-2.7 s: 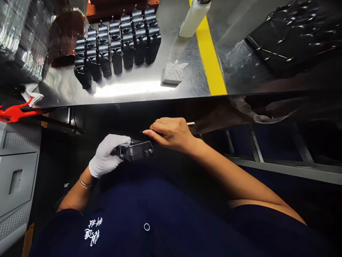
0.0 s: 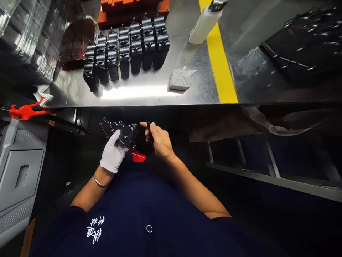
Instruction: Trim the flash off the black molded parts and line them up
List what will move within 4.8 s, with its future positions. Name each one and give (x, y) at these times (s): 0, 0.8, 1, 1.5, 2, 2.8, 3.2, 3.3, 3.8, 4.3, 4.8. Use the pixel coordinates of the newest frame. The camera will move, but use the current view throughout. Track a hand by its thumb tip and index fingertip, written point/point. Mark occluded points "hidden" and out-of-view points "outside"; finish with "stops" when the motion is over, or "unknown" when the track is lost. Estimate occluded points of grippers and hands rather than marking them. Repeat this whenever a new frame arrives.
black molded plastic part: (121, 133) (123, 136) (123, 136) (121, 136) (122, 138) (125, 138) (135, 153) (135, 153) (121, 134) (117, 135) (120, 139)
thin trimming knife: (150, 133) (148, 133) (148, 134) (146, 145) (149, 150) (149, 144) (167, 137) (172, 139) (154, 140) (156, 126) (146, 151)
left hand: (119, 131)/(121, 127) (121, 134)/(125, 129) (121, 134)/(126, 127) (124, 150)/(125, 132) (125, 143)/(127, 131) (127, 139)/(133, 136) (134, 142)/(140, 158) (134, 142)/(140, 160) (122, 134)/(127, 130) (118, 134)/(121, 129) (123, 147)/(127, 135)
right hand: (151, 124)/(140, 130) (147, 134)/(143, 134) (144, 136)/(142, 136) (147, 144)/(143, 150) (140, 164)/(151, 153) (141, 152)/(153, 149) (155, 150)/(150, 122) (155, 151)/(150, 125) (143, 142)/(141, 143) (147, 128)/(147, 129) (136, 166)/(149, 156)

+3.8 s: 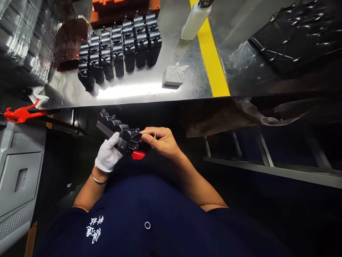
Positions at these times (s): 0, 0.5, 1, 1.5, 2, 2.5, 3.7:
black molded plastic part: (119, 132) (115, 133) (118, 136) (121, 137) (126, 141) (129, 143) (126, 135)
thin trimming knife: (151, 136) (152, 122) (143, 147) (144, 138) (162, 120) (149, 135) hidden
left hand: (120, 132)/(125, 128) (116, 132)/(119, 127) (122, 145)/(125, 132) (121, 137)/(125, 129) (120, 134)/(125, 129) (124, 137)/(128, 133) (129, 134)/(133, 129)
right hand: (141, 138)/(139, 140) (144, 125)/(145, 125) (134, 162)/(147, 152) (136, 144)/(147, 141) (138, 129)/(148, 128) (145, 139)/(158, 141) unknown

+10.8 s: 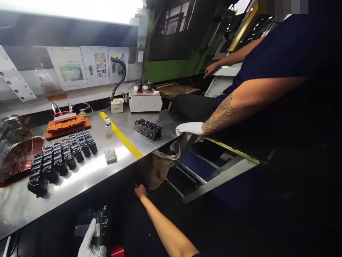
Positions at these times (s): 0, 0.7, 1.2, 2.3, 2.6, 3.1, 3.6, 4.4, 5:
black molded plastic part: (94, 225) (76, 241) (60, 227) (62, 234) (63, 237) (63, 237) (85, 238) (88, 239) (92, 240)
thin trimming knife: (136, 186) (103, 211) (105, 201) (102, 210) (97, 213) (113, 216) (116, 206) (114, 207) (115, 209)
left hand: (101, 225)/(99, 217) (83, 237)/(86, 222) (80, 224)/(80, 218) unknown
right hand: (132, 188)/(136, 186) (98, 212)/(100, 213) (104, 202)/(106, 206) (96, 209)/(99, 209) (98, 213)/(97, 217) (97, 222)/(104, 227) (104, 252)/(111, 224) (104, 254)/(119, 227) (107, 253)/(105, 236)

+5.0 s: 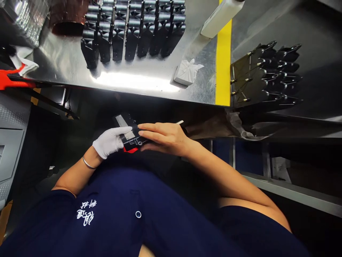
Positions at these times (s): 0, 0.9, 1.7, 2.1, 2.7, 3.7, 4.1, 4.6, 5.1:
black molded plastic part: (130, 133) (129, 144) (132, 143) (132, 144) (130, 143) (129, 142) (129, 138) stops
thin trimming knife: (166, 128) (148, 134) (142, 135) (143, 137) (143, 139) (145, 142) (145, 137) (146, 134) (143, 135)
left hand: (130, 129)/(134, 129) (133, 127)/(124, 136) (133, 126)/(125, 135) (133, 128)/(125, 136) (132, 125)/(123, 134) (133, 125)/(123, 133) (132, 120)/(121, 133) stops
right hand: (141, 148)/(142, 138) (139, 134)/(136, 136) (143, 133)/(141, 141) (143, 136)/(146, 147) (145, 137)/(143, 146) (135, 152)/(142, 145) (135, 144)/(145, 141) (136, 141)/(144, 137) (139, 140)/(147, 144)

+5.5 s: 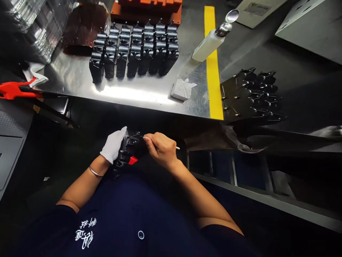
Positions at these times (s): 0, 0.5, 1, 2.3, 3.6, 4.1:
black molded plastic part: (127, 148) (128, 149) (127, 146) (165, 120) (183, 47) (183, 47)
thin trimming knife: (159, 142) (157, 144) (143, 145) hidden (205, 87) (206, 87)
left hand: (126, 127)/(127, 140) (125, 129)/(126, 141) (127, 127)/(120, 141) (137, 127)/(137, 133) (130, 130)/(131, 129) (133, 130)/(133, 131)
right hand: (145, 138)/(144, 140) (142, 139)/(141, 142) (141, 145)/(146, 155) (167, 121)/(170, 113) (204, 88)/(200, 92) (205, 89)/(201, 91)

